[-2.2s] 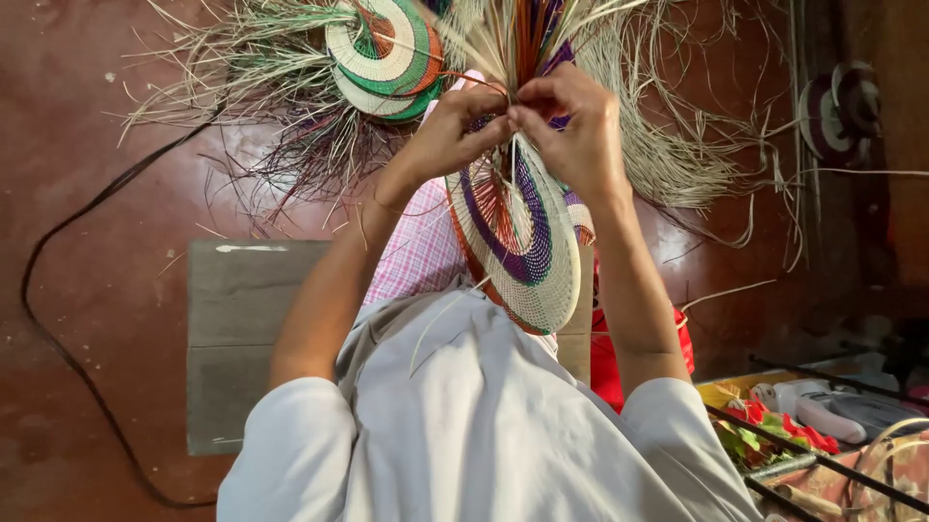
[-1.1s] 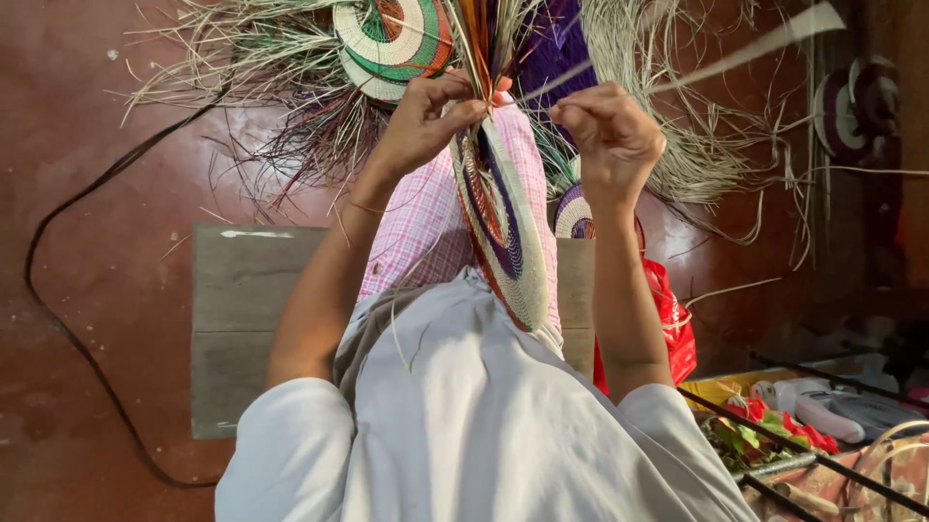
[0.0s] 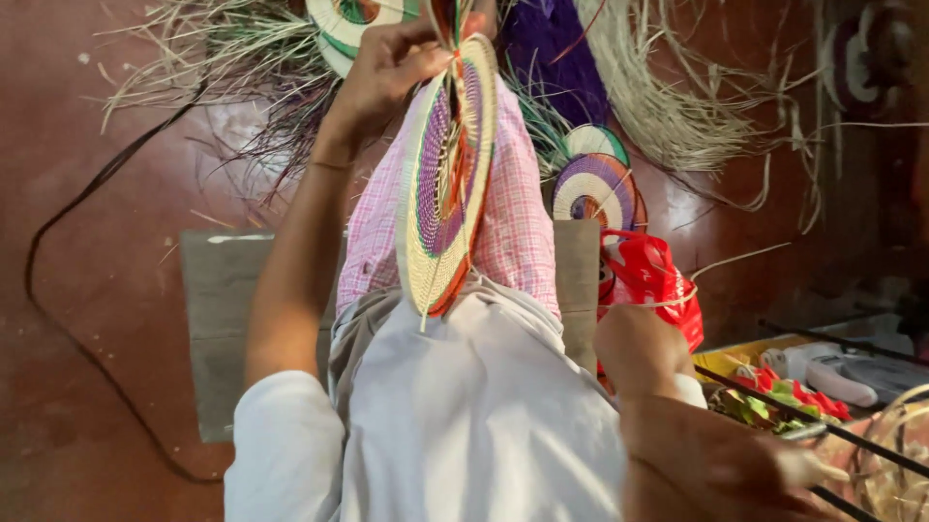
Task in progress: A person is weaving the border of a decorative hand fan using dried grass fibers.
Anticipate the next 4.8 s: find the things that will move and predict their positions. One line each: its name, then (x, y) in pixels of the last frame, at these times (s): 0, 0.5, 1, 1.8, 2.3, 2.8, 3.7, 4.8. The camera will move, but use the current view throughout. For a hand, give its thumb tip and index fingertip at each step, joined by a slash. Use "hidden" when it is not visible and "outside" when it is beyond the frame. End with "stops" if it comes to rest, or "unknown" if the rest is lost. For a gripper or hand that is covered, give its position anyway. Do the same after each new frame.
round woven grass fan with purple ring and loose fiber ends: (447, 177) (446, 176) (443, 186) (437, 185) (434, 190) (436, 194) (435, 179) (455, 179)
left hand: (451, 55)/(473, 42) (460, 59)/(482, 49) (460, 55)/(474, 55) (441, 60)/(451, 67) (443, 71)/(460, 69) (451, 59)/(440, 79) (442, 74)/(465, 44) (487, 79)/(500, 67)
right hand: (841, 391)/(876, 437) (540, 105)/(544, 88) (471, 41)/(484, 61) (463, 39)/(475, 44) (463, 44)/(460, 29) (447, 37)/(457, 39) (462, 215)/(443, 176) (497, 43)/(512, 41)

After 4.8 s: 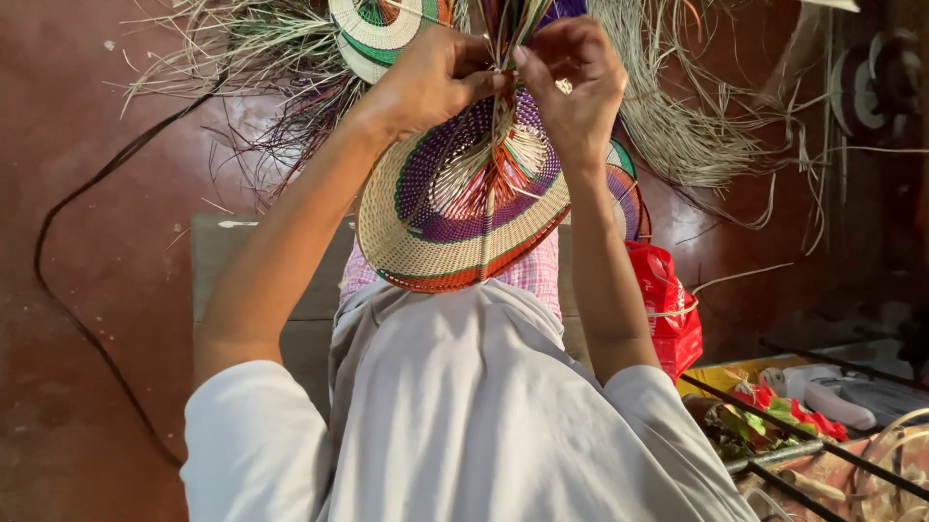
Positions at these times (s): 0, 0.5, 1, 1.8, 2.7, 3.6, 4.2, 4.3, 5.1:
left hand: (511, 85)/(524, 74) (501, 79)/(485, 108) (498, 74)/(479, 109) (494, 77)/(484, 105) (491, 86)/(468, 104) (501, 86)/(484, 103) (495, 78)/(464, 105) stops
right hand: (522, 51)/(536, 50) (520, 63)/(533, 73) (518, 69)/(523, 70) (504, 73)/(505, 64) (528, 91)/(527, 73) (512, 75)/(514, 68) (528, 73)/(528, 66) (517, 79)/(514, 61) (525, 96)/(531, 101)

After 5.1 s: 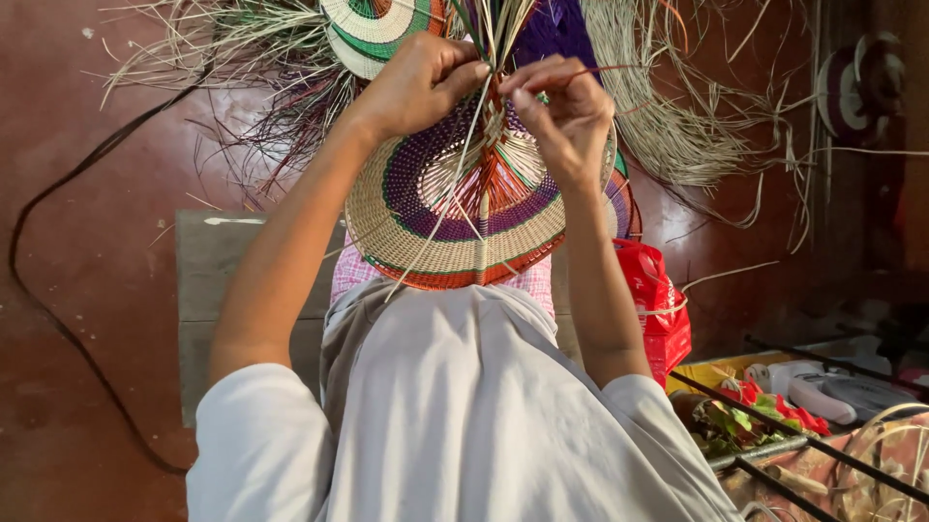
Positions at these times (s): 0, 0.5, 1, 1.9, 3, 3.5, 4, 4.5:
left hand: (487, 73)/(464, 100) (487, 81)/(477, 98) (496, 93)/(488, 108) (503, 82)/(474, 114) (470, 93)/(470, 107) (493, 99)/(484, 108) (483, 93)/(470, 107) (478, 94)/(465, 108)
right hand: (522, 91)/(528, 97) (485, 201)/(483, 202) (514, 67)/(522, 69) (515, 75)/(524, 69) (518, 144)/(513, 145) (526, 73)/(530, 58) (492, 61)/(502, 70) (504, 96)/(510, 95)

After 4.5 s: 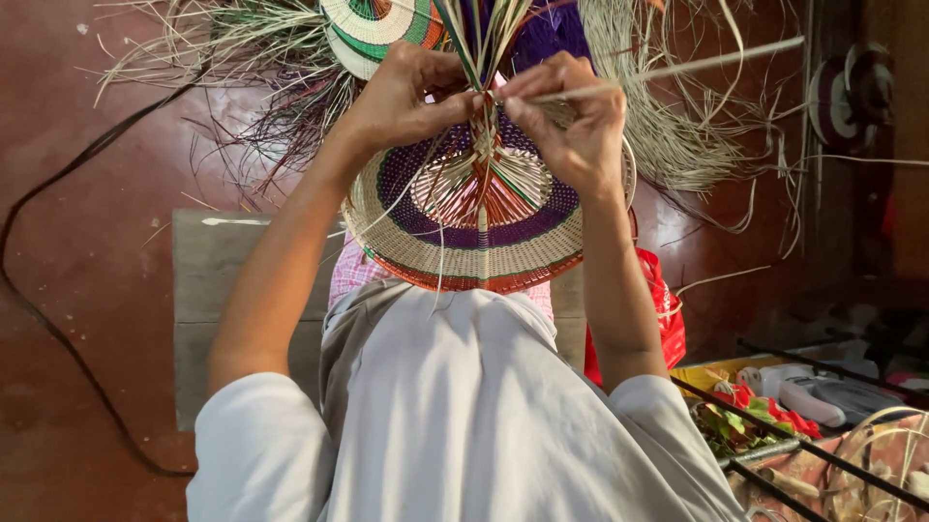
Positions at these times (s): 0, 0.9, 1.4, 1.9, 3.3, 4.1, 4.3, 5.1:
round woven grass fan with purple ring and loose fiber ends: (483, 188) (529, 206) (527, 203) (521, 214) (514, 215) (458, 192) (458, 195) (440, 187)
left hand: (483, 100)/(470, 114) (546, 81)/(528, 57) (532, 90)/(557, 73) (534, 82)/(534, 92) (517, 94)/(512, 109) (460, 59)/(492, 40) (472, 79)/(491, 50) (434, 69)/(455, 47)
right hand: (511, 102)/(515, 101) (732, 106)/(758, 100) (560, 36)/(561, 46) (531, 234)/(526, 244) (562, 58)/(563, 59) (486, 135)/(490, 125) (508, 117)/(483, 106) (490, 183)/(488, 191)

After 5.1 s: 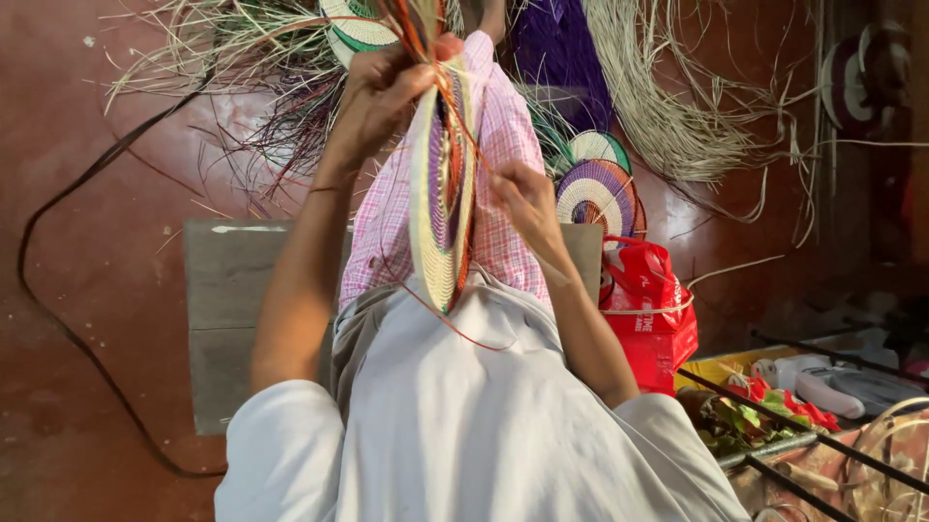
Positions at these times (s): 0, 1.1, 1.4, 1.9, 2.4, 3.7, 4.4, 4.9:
round woven grass fan with purple ring and loose fiber ends: (443, 188) (459, 209) (463, 209) (465, 207) (464, 206) (445, 192) (450, 208) (458, 200)
left hand: (433, 70)/(453, 47) (487, 96)/(492, 104) (489, 98)/(499, 101) (494, 82)/(502, 102) (496, 79)/(506, 93) (444, 98)/(469, 71) (502, 125)/(487, 88) (482, 122)/(478, 94)
right hand: (493, 181)/(492, 189) (491, 59)/(507, 65) (523, 50)/(526, 62) (513, 67)/(506, 41) (524, 71)/(515, 55) (565, 252)/(559, 248) (490, 96)/(493, 103) (519, 169)/(515, 177)

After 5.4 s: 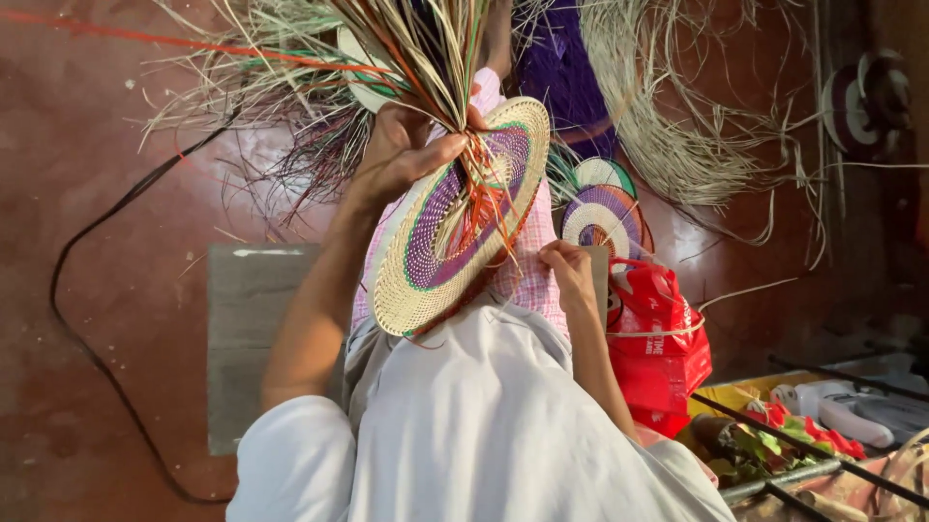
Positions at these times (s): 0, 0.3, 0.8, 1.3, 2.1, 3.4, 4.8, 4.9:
round woven grass fan with purple ring and loose fiber ends: (462, 216) (470, 222) (471, 222) (431, 167) (408, 225) (401, 242) (322, 262) (320, 266)
left hand: (467, 140)/(483, 122) (484, 152)/(497, 136) (514, 133)/(527, 104) (531, 11)/(546, 1) (520, 195)/(510, 183) (522, 213)/(496, 204) (487, 222)/(475, 216) (485, 231)/(472, 228)
right hand: (545, 254)/(540, 260) (536, 260)/(532, 266) (551, 277)/(553, 291) (687, 219)/(674, 230) (627, 127)/(592, 171) (641, 124)/(607, 172) (567, 158)/(537, 203) (557, 171)/(529, 213)

